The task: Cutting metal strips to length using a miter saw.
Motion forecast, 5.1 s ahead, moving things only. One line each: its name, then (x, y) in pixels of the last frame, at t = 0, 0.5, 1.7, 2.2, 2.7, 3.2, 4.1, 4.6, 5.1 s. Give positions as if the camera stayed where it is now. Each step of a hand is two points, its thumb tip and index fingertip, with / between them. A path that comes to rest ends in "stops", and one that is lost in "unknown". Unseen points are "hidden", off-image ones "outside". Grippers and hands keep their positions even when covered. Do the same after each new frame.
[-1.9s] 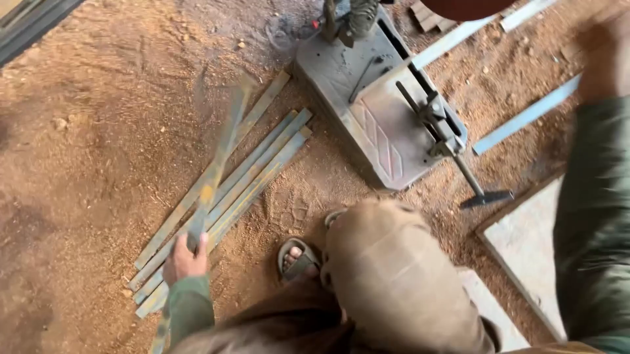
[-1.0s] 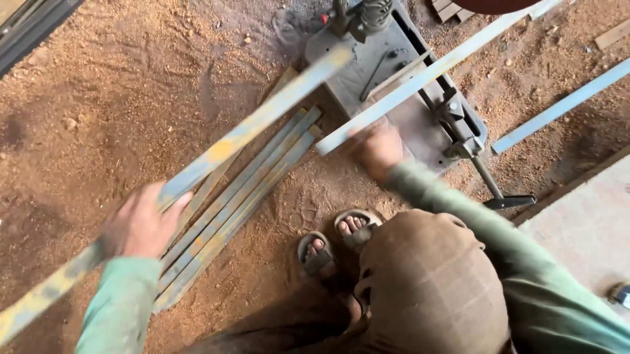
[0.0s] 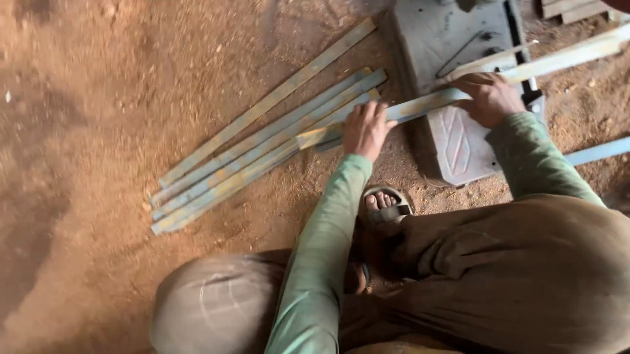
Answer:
blue-grey metal strip with yellow rust patches: (463, 91) (453, 89) (450, 101) (387, 113) (382, 117) (377, 116) (363, 116) (358, 114) (355, 117)
long blue-grey flat metal bar: (556, 61) (547, 54) (590, 51) outside (595, 46) (552, 64) hidden hidden hidden
miter saw with red cutting disc: (468, 49) (468, 49) (468, 49) (468, 49) (497, 35) (537, 15) (532, 43) (543, 46) (544, 50)
left hand: (397, 121)/(383, 104) (403, 117)/(387, 103) (406, 129)/(380, 124) (344, 137)/(315, 128) (389, 130)/(363, 125) (376, 129)/(344, 125) (373, 124)/(345, 116) (370, 125)/(346, 113) (370, 128)/(343, 119)
right hand: (454, 106)/(452, 82) (461, 98)/(457, 80) (456, 105)/(444, 95) (515, 63)/(508, 44) unknown

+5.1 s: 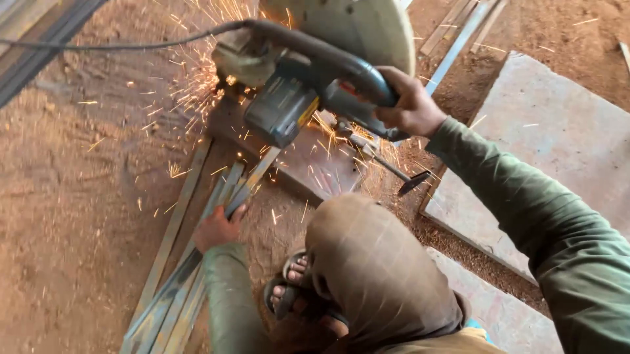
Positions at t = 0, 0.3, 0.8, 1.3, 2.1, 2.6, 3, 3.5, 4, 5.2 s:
blue-grey metal strip with yellow rust patches: (228, 211) (231, 211) (231, 208) (231, 209) (230, 208) (228, 232) (185, 283) (153, 287) (158, 275) (282, 172)
long blue-grey flat metal bar: hidden hidden hidden hidden hidden hidden (324, 69) (324, 69) (366, 70) (335, 83)
miter saw with red cutting disc: (293, 98) (293, 100) (296, 98) (297, 102) (294, 102) (293, 92) (282, 103) (274, 111) stops
left hand: (244, 211)/(222, 220) (245, 211)/(223, 219) (246, 208)/(224, 213) (246, 209)/(224, 213) (245, 207)/(223, 214) (243, 231)/(219, 227) (196, 283)/(182, 288) (168, 277)/(161, 295) (169, 275)/(153, 278) (265, 207)/(249, 202)
right hand: (373, 120)/(361, 74) (376, 118)/(368, 76) (383, 119)/(369, 76) (382, 121)/(371, 81) (376, 123)/(369, 82) (378, 108)/(379, 55) unknown

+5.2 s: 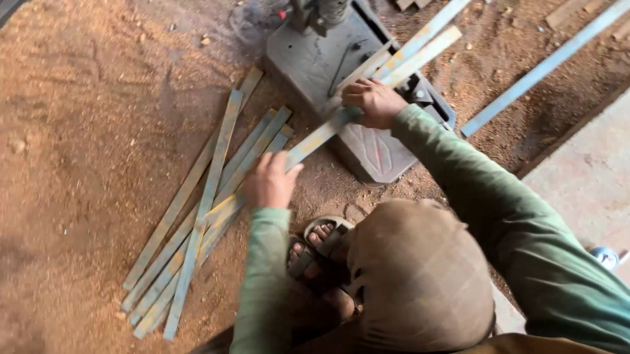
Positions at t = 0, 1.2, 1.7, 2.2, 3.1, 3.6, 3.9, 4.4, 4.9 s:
blue-grey metal strip with yellow rust patches: (330, 129) (352, 87) (350, 87) (355, 86) (313, 140) (285, 147) (279, 150) (267, 154) (259, 157)
long blue-grey flat metal bar: (428, 31) (403, 33) (403, 27) (415, 19) (434, 31) (431, 29) (427, 22) hidden hidden
miter saw with red cutting disc: (340, 44) (340, 44) (340, 44) (340, 44) (340, 44) (340, 44) (349, 37) (367, 25) (360, 37)
left hand: (301, 164)/(285, 154) (319, 135)/(302, 130) (317, 135)/(303, 135) (319, 141)/(297, 130) (278, 182)/(257, 178) (284, 161)/(259, 174) (274, 162)/(248, 170) (272, 164)/(246, 172) (271, 167)/(244, 173)
right hand: (353, 119)/(343, 104) (364, 91)/(352, 75) (361, 88)/(352, 76) (362, 88)/(352, 79) (325, 124)/(323, 119) (381, 43)/(366, 26) unknown

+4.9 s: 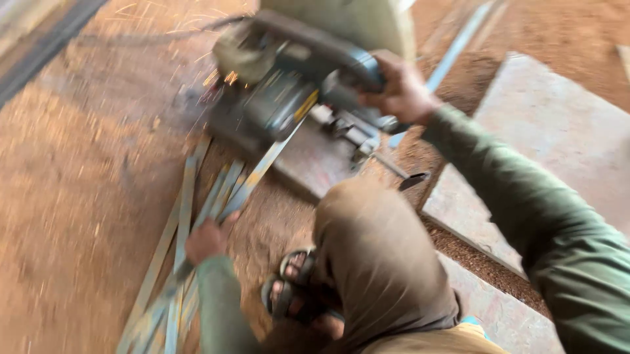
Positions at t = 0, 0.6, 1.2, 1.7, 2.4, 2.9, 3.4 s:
miter saw with red cutting disc: (287, 98) (270, 99) (278, 96) (279, 99) (279, 100) (287, 98) (292, 97)
left hand: (239, 219)/(215, 233) (229, 221)/(207, 236) (230, 217)/(206, 231) (230, 221)/(210, 226) (227, 217)/(206, 232) (235, 216)/(210, 226) (230, 214)/(210, 222)
right hand: (360, 102)/(355, 60) (357, 108)/(354, 64) (358, 106)/(354, 66) (363, 108)/(361, 68) (360, 112)/(359, 72) (362, 111)/(361, 74) (365, 112)/(365, 76)

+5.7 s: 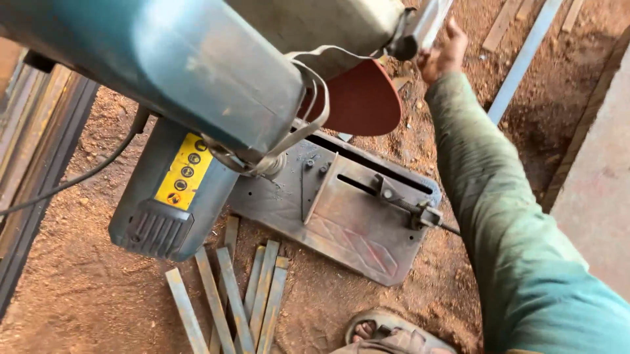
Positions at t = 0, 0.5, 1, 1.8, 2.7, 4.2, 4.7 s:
blue-grey metal strip with yellow rust patches: hidden hidden outside (278, 294) (298, 258) (303, 239) (300, 233)
long blue-grey flat metal bar: (435, 20) (488, 19) (361, 155) (385, 139) (374, 142) (330, 191) (322, 188)
vise screw with T-handle: (486, 276) (486, 276) (486, 276) (514, 253) (499, 272) hidden hidden
right hand: (457, 24)/(449, 30) (475, 47)/(467, 54) (275, 291)/(269, 303) (448, 245)/(475, 233) (458, 243)/(474, 251) (320, 225)/(308, 221) (320, 215)/(302, 206)

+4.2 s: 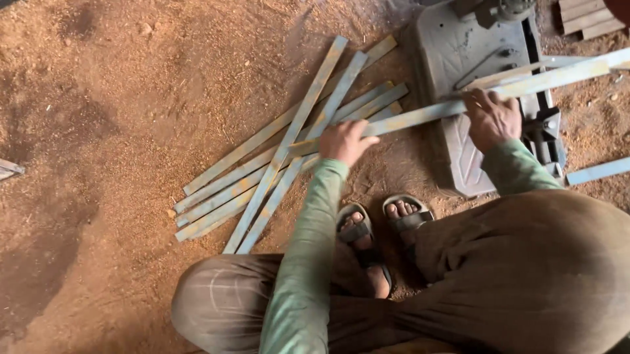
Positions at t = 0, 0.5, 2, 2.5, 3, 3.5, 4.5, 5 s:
blue-grey metal strip with yellow rust patches: (453, 107) (448, 103) (413, 129) (402, 142) (357, 135) (355, 137) (343, 139) (338, 142)
miter saw with red cutting disc: (487, 49) (487, 49) (487, 49) (529, 47) (586, 45) (564, 72) (542, 70) (535, 72)
long blue-grey flat metal bar: (551, 77) (545, 70) (575, 76) (577, 91) (528, 85) hidden hidden hidden
left hand: (377, 140)/(362, 124) (390, 135)/(376, 119) (409, 137)/(379, 138) (399, 150)/(373, 149) (342, 148)/(318, 140) (346, 150)/(323, 138) (343, 152)/(314, 145) (342, 150)/(314, 144)
right hand: (467, 111)/(458, 101) (475, 103)/(466, 86) (486, 108)/(483, 93) unknown

